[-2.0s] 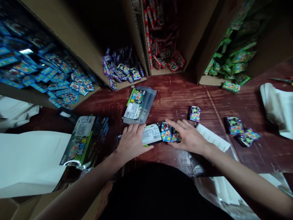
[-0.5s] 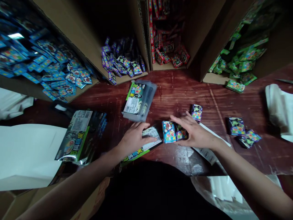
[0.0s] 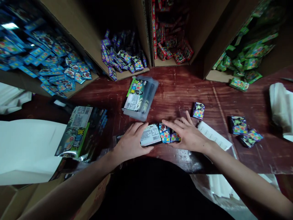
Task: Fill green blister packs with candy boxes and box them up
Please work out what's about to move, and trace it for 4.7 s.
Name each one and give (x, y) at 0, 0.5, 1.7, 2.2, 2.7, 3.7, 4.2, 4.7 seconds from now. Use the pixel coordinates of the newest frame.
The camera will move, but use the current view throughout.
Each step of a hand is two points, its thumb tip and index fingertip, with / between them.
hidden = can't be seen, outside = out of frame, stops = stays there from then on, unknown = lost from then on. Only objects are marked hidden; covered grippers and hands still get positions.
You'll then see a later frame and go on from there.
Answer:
green printed blister pack: (142, 137) (140, 134) (145, 133) (151, 132) stops
purple candy box: (174, 136) (171, 136) (166, 129) hidden hidden hidden hidden hidden
red candy box: hidden hidden hidden hidden (184, 49) (169, 108) (172, 109) (169, 107)
green candy box: (239, 84) (239, 84) (239, 84) (239, 84) (223, 85) (182, 117) (186, 103) (178, 107)
left hand: (150, 146)/(149, 124) (147, 143)/(148, 123) (152, 142)/(154, 122) (165, 114)/(170, 97) (187, 56)/(186, 41) (168, 115)/(178, 99) (174, 117)/(174, 96) (170, 120)/(164, 95)
right hand: (169, 143)/(162, 122) (165, 142)/(163, 118) (166, 143)/(162, 119) (214, 115)/(222, 96) (224, 89)/(227, 79) (182, 126)/(184, 103) (180, 103)/(190, 99) (179, 117)/(177, 95)

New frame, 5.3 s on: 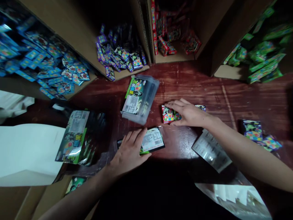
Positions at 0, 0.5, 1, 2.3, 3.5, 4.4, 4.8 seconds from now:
green printed blister pack: (142, 142) (137, 144) (139, 144) (150, 143) (160, 152) (166, 156) (171, 146)
red candy box: (167, 114) (160, 145) (160, 145) hidden hidden hidden hidden
green candy box: (176, 115) (169, 147) (169, 147) (176, 146) hidden hidden hidden
sheet of clear seal stickers: (212, 151) (212, 151) (212, 151) (212, 151) (212, 151) (212, 151) (218, 148)
left hand: (148, 152)/(148, 129) (141, 154)/(144, 133) (142, 156)/(145, 134) (155, 155)/(158, 131) (157, 130)/(158, 129) (168, 137)/(167, 133) (192, 131)/(195, 117)
right hand: (170, 125)/(163, 105) (163, 156)/(155, 133) (175, 157)/(166, 135) (180, 156)/(168, 133) (175, 140)/(173, 132) (182, 142)/(180, 138) (224, 150)/(234, 138)

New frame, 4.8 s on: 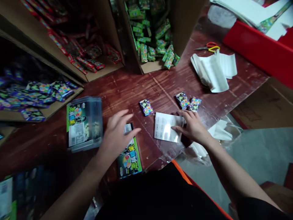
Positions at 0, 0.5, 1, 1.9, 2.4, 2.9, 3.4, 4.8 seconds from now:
green printed blister pack: (129, 153) (130, 150) (130, 150) (130, 150) (123, 155) (109, 176) (112, 175) (117, 166)
left hand: (140, 129)/(136, 116) (167, 119)/(165, 117) (163, 115)/(160, 116) (157, 114)/(157, 114) (123, 134)/(122, 126) (113, 152)/(115, 144) (114, 151)/(114, 146) (108, 161)/(102, 157)
right hand: (172, 127)/(173, 114) (182, 122)/(182, 123) (182, 116)/(180, 117) (178, 112)/(176, 102) (164, 117)/(164, 101) (119, 142)/(124, 111) (111, 144)/(110, 114) (131, 143)/(136, 114)

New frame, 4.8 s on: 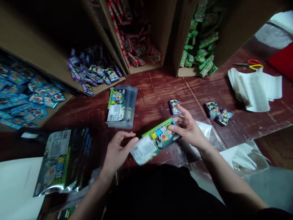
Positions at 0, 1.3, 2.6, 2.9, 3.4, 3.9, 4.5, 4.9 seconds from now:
green printed blister pack: (155, 141) (153, 157) (153, 162) (153, 160) (146, 159) (42, 164) (55, 155) (55, 155)
green printed blister pack: (116, 105) (116, 105) (116, 105) (116, 105) (116, 105) (116, 105) (113, 108) (143, 137)
left hand: (142, 137)/(136, 133) (145, 134)/(144, 130) (148, 139)/(148, 136) (149, 138)/(150, 135) (139, 142)/(141, 137) (64, 169)/(39, 156) (69, 151)/(51, 136) (148, 132)/(149, 125)
right hand: (167, 127)/(174, 106) (161, 135)/(170, 115) (161, 134)/(159, 130) (153, 136)/(154, 136) (149, 140)/(144, 137) (49, 130)/(52, 130) (123, 132)/(118, 126) (152, 133)/(148, 115)

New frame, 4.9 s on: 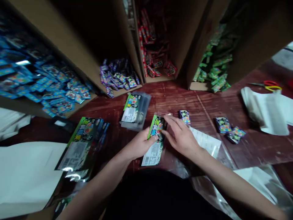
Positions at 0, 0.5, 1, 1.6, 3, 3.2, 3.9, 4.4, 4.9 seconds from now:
green printed blister pack: (154, 141) (161, 156) (157, 139) (153, 132) stops
blue candy box: hidden hidden hidden (81, 96) (191, 133) (187, 138) (167, 140) stops
purple candy box: hidden hidden hidden (112, 90) (198, 152) (196, 145) (177, 139) stops
red candy box: hidden hidden hidden hidden hidden hidden hidden (154, 69) (189, 132)
green candy box: hidden hidden hidden hidden hidden hidden hidden (225, 85) (208, 146)
left hand: (160, 136)/(161, 131) (166, 156)/(168, 147) (157, 134)/(155, 129) (85, 102)/(80, 86) (193, 143)/(192, 124) (185, 146)/(195, 130) (173, 150)/(174, 123) (159, 69)/(159, 71) (198, 126)/(198, 122)
right hand: (163, 137)/(162, 120) (177, 148)/(175, 149) (161, 131)/(162, 135) (108, 102)/(112, 92) (195, 160)/(200, 138) (192, 154)/(200, 135) (202, 105)/(208, 90) (225, 89)/(228, 85) (216, 141)/(207, 136)

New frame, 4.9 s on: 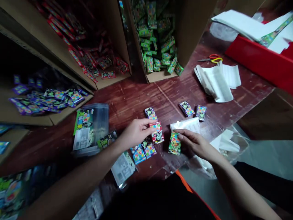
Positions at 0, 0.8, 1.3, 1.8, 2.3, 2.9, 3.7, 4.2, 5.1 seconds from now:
green printed blister pack: (116, 159) (116, 159) (118, 161) (109, 187) (104, 192) (106, 183) (101, 199) (102, 190) (114, 178)
blue candy box: (137, 153) (137, 153) (137, 153) (137, 153) (137, 153) (136, 155) (135, 158) (135, 167) hidden
purple candy box: (148, 147) (148, 147) (148, 147) (148, 147) (148, 147) (146, 150) (144, 152) (145, 161) hidden
red candy box: (157, 133) (163, 144) (161, 146) (161, 146) (161, 146) (159, 150) (148, 157) (137, 164) (137, 164)
green candy box: (175, 142) (181, 147) (172, 145) (169, 146) (169, 148) (171, 150) (164, 149) (164, 149) (155, 152)
left hand: (158, 128)/(159, 122) (167, 163)/(170, 150) (112, 165)/(132, 159) (118, 198)/(111, 165) (122, 190)/(107, 169) (161, 164)/(156, 134) (122, 196)/(109, 172) (127, 187)/(114, 162) (135, 179)/(127, 155)
right hand: (179, 136)/(173, 131) (182, 158)/(180, 136) (174, 153)/(164, 135) (148, 177)/(139, 146) (174, 156)/(162, 137) (177, 146)/(182, 143) (138, 167)/(129, 149) (141, 180)/(129, 163) (145, 177)/(129, 154)

